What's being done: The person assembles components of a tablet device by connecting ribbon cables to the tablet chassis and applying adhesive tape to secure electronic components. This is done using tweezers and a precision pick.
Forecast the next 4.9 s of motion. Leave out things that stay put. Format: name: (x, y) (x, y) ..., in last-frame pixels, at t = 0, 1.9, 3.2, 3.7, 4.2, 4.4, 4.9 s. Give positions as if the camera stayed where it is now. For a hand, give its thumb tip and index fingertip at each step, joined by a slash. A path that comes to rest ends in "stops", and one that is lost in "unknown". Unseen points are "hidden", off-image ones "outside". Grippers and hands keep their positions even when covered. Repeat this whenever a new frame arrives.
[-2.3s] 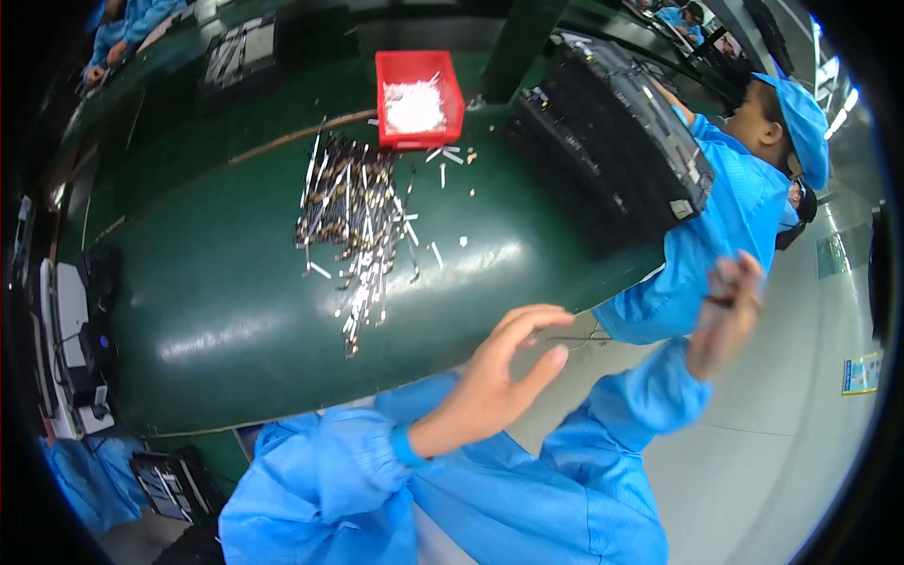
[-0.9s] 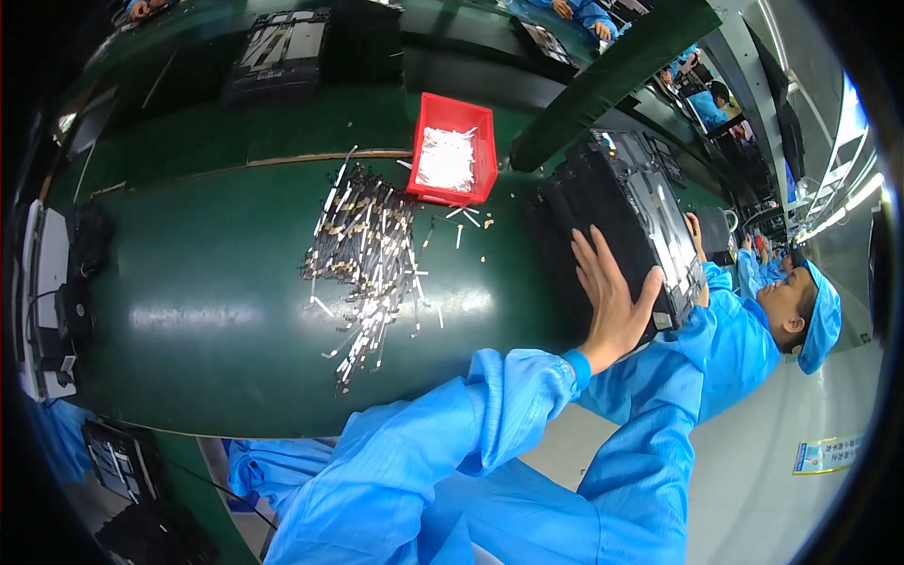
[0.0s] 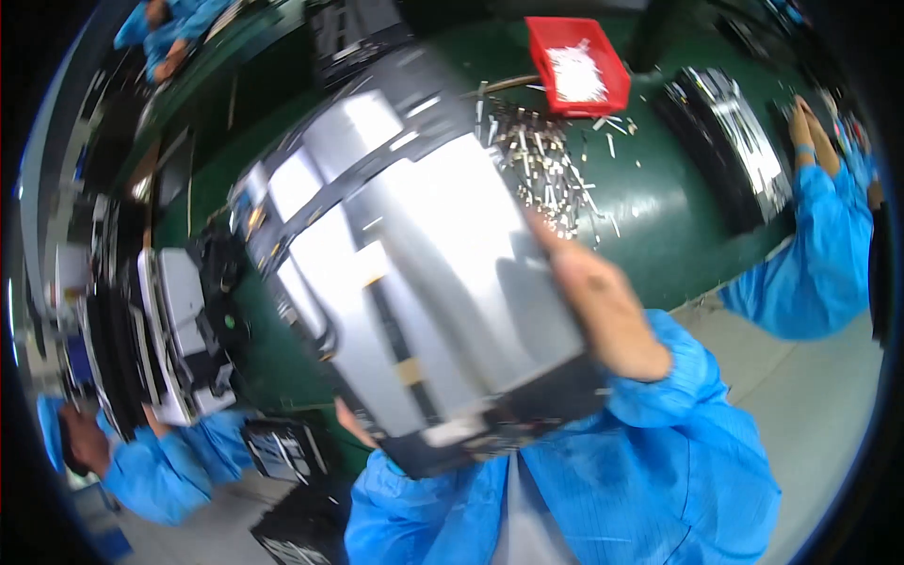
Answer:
thin black ribbon cable: hidden (504, 416) (421, 273) (379, 285) (362, 306) (368, 330) (384, 388)
left hand: (429, 401)/(415, 312) (431, 463)/(461, 477) (404, 381)/(387, 372) (385, 386)/(381, 373) (404, 381)/(383, 374) (402, 386)/(385, 380) (409, 425)/(399, 408)
right hand: (557, 257)/(521, 219) (458, 469)/(451, 447) (426, 377)/(424, 357) (422, 379)/(418, 364) (423, 383)/(409, 366) (413, 399)/(399, 379) (411, 413)/(388, 395)

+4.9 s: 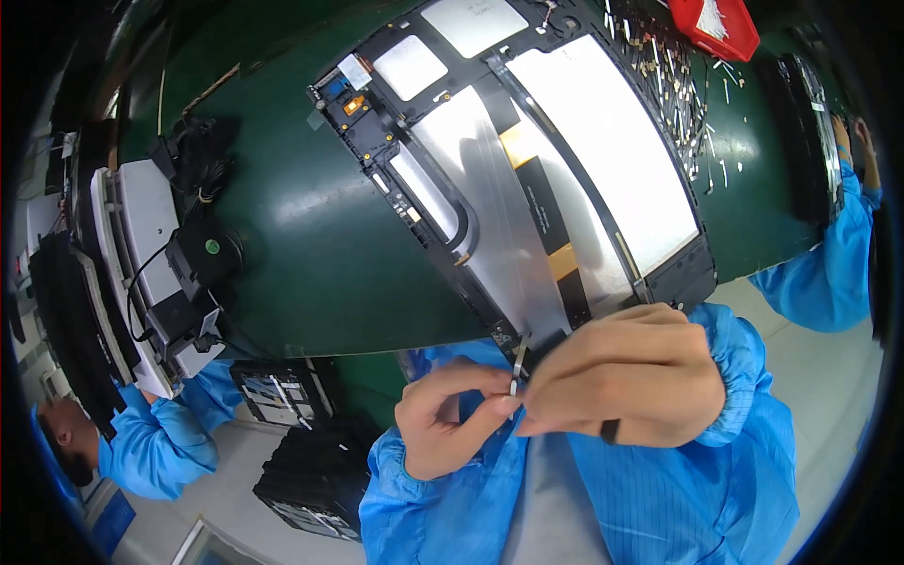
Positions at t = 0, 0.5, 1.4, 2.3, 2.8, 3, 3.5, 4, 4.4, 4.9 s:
black and silver tablet chassis: (520, 172) (520, 172) (520, 172) (520, 172) (520, 172) (520, 172) (520, 172) (520, 172) (559, 135) outside
thin black ribbon cable: (518, 367) (507, 428) (453, 336) (523, 256) (520, 260) (516, 257) (502, 202) (511, 212) (545, 189) hidden
left hand: (514, 398)/(504, 378) (520, 387)/(503, 389) (512, 307)/(499, 291) (512, 234)/(513, 222) (509, 230)/(509, 226) (507, 236)/(505, 223) (530, 373)/(500, 219) (479, 313)/(438, 145) (530, 373)/(465, 229) (279, 114)/(240, 93)
right hand: (554, 399)/(536, 382) (784, 143)/(768, 113) (584, 355)/(563, 322) (581, 356)/(554, 334) (573, 358)/(552, 333) (567, 358)/(551, 338) (566, 396)/(550, 318) (570, 431)/(570, 314) (719, 206)/(693, 137) outside

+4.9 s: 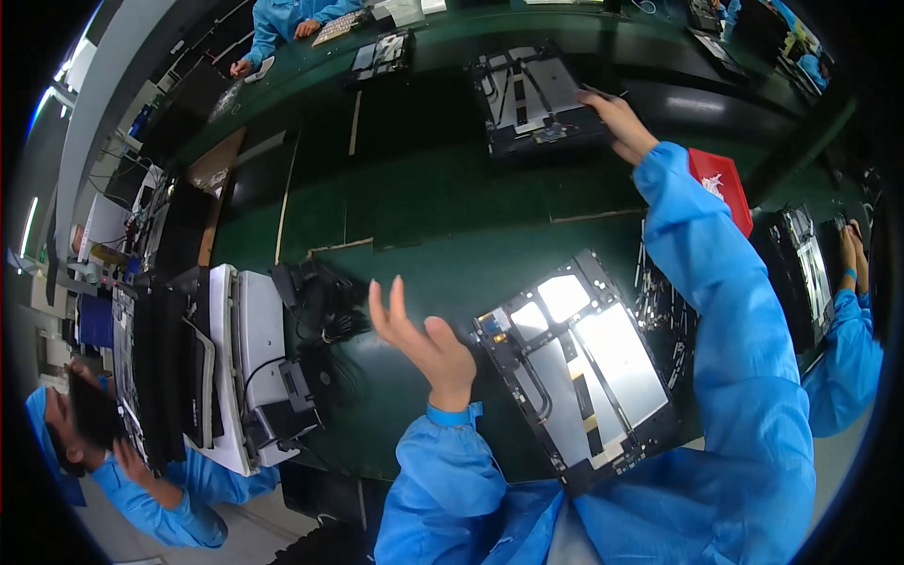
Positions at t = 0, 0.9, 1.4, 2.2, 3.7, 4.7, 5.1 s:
black and silver tablet chassis: (534, 96) (576, 147) (576, 147) hidden hidden hidden hidden
thin black ribbon cable: hidden hidden (706, 329) (628, 422) (552, 377) (523, 500) (526, 494)
white adhesive backing strip: hidden hidden hidden hidden hidden (520, 511) (655, 377)
left hand: (428, 315)/(391, 282) (412, 337)/(403, 296) (492, 481)/(496, 458) (527, 502)/(548, 480) (540, 464)/(531, 452) (511, 485)/(498, 477) (510, 484)/(500, 471)
right hand: (578, 93)/(571, 90) (661, 318)/(675, 318) (698, 337)/(703, 333) (600, 461)/(606, 452) (577, 464)/(578, 452) (550, 465)/(559, 456) (561, 487)/(567, 473)

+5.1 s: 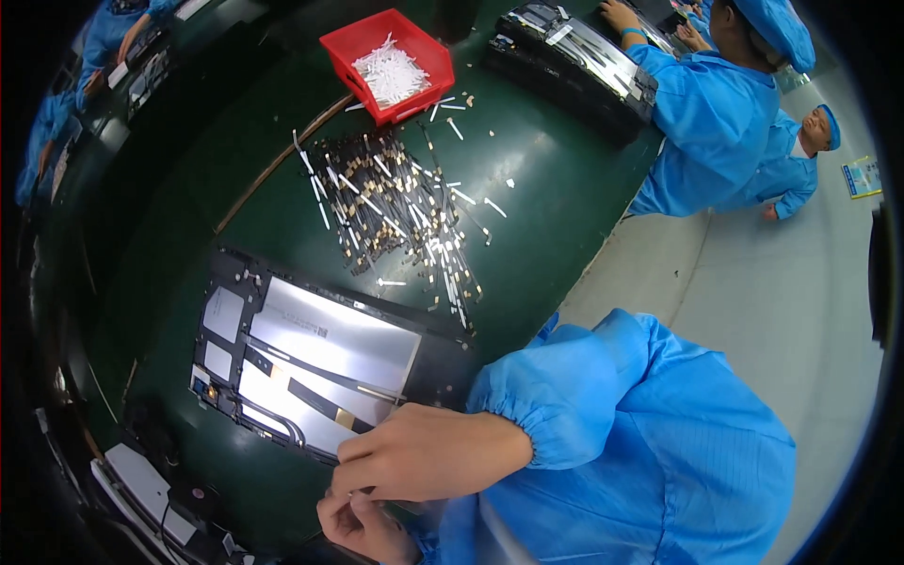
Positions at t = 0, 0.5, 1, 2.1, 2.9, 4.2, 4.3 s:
thin black ribbon cable: (374, 509) (355, 509) (325, 474) (344, 412) (319, 395) (317, 402) (311, 400)
white adhesive backing strip: (381, 331) (406, 45) hidden hidden hidden hidden hidden
left hand: (362, 501)/(350, 491) (366, 486)/(340, 482) (347, 440)/(324, 439) (331, 411)/(323, 408) (331, 407)/(287, 390) (316, 412)/(256, 376) (314, 415)/(246, 381)
right hand: (382, 498)/(370, 484) (412, 39)/(416, 35) (413, 449)/(379, 441) (421, 447)/(388, 448) (411, 453)/(387, 447) (444, 482)/(389, 442) (446, 491)/(380, 443)

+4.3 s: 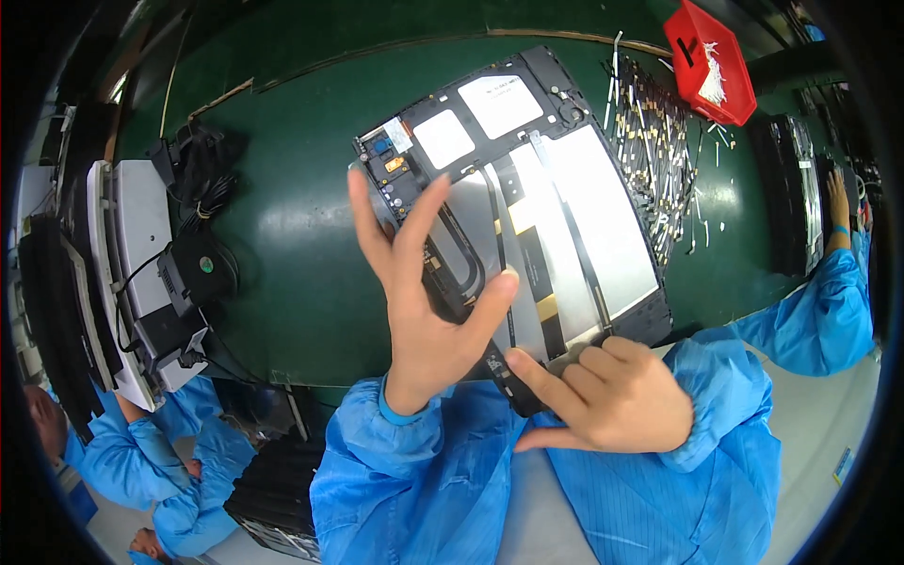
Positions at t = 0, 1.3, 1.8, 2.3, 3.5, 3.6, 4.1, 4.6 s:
black and silver tablet chassis: (520, 226) (520, 226) (520, 226) (520, 226) (520, 226) (520, 226) (520, 226) (503, 235)
thin black ribbon cable: (501, 257) (491, 341) (498, 330) (508, 297) (501, 261) (500, 256) (498, 249) (488, 275)
left hand: (507, 276)/(443, 182) (503, 337)/(504, 321) (493, 322)/(492, 307) (502, 283)/(505, 275) (520, 411)/(506, 297) (520, 374)/(494, 256) (492, 292)/(489, 232) (433, 373)/(373, 276)
right hand: (535, 431)/(524, 347) (554, 380)/(537, 354) (555, 378)/(533, 353) (551, 380)/(532, 356) (546, 383)/(533, 362) (544, 384)/(534, 365) (529, 412)/(524, 331) (587, 343)/(615, 235)

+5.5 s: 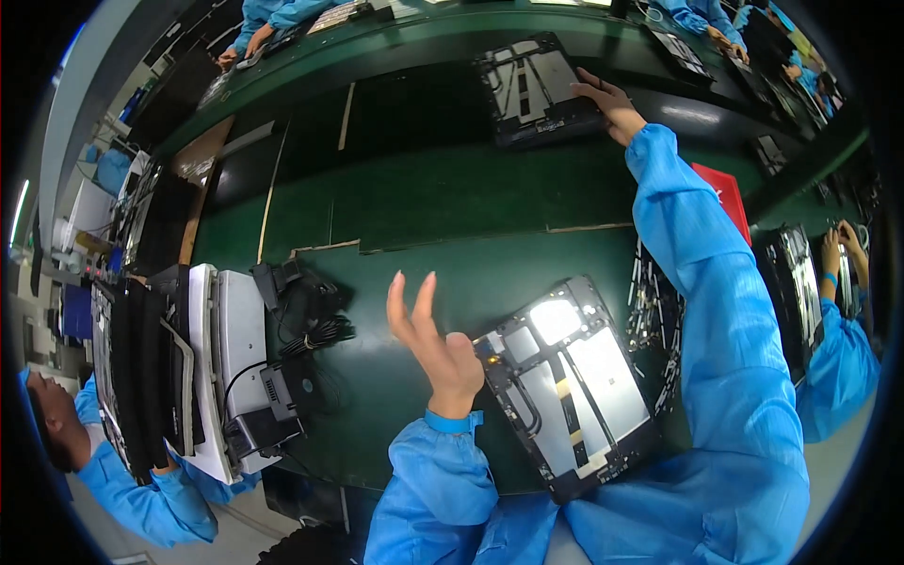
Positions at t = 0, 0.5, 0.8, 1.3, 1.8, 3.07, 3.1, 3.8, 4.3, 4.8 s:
thin black ribbon cable: hidden hidden hidden (688, 325) (626, 387) (556, 411) (550, 408) (544, 468) (543, 479) (552, 499)
left hand: (453, 333)/(423, 276) (411, 343)/(399, 271) (401, 338)/(395, 277) (439, 455)/(436, 422) (542, 513)/(535, 479) (530, 470)/(521, 460) (530, 470)/(521, 460) (539, 471)/(524, 462) (535, 497)/(533, 484) (551, 476)/(553, 473)
right hand: (574, 82)/(574, 72) (638, 182)/(632, 172) (657, 341)/(669, 337) (680, 338)/(681, 333) (596, 475)/(597, 466) (569, 473)/(571, 463) (569, 473)/(572, 464) (560, 479)/(561, 470) (561, 491)/(557, 482) (663, 409)/(658, 396)

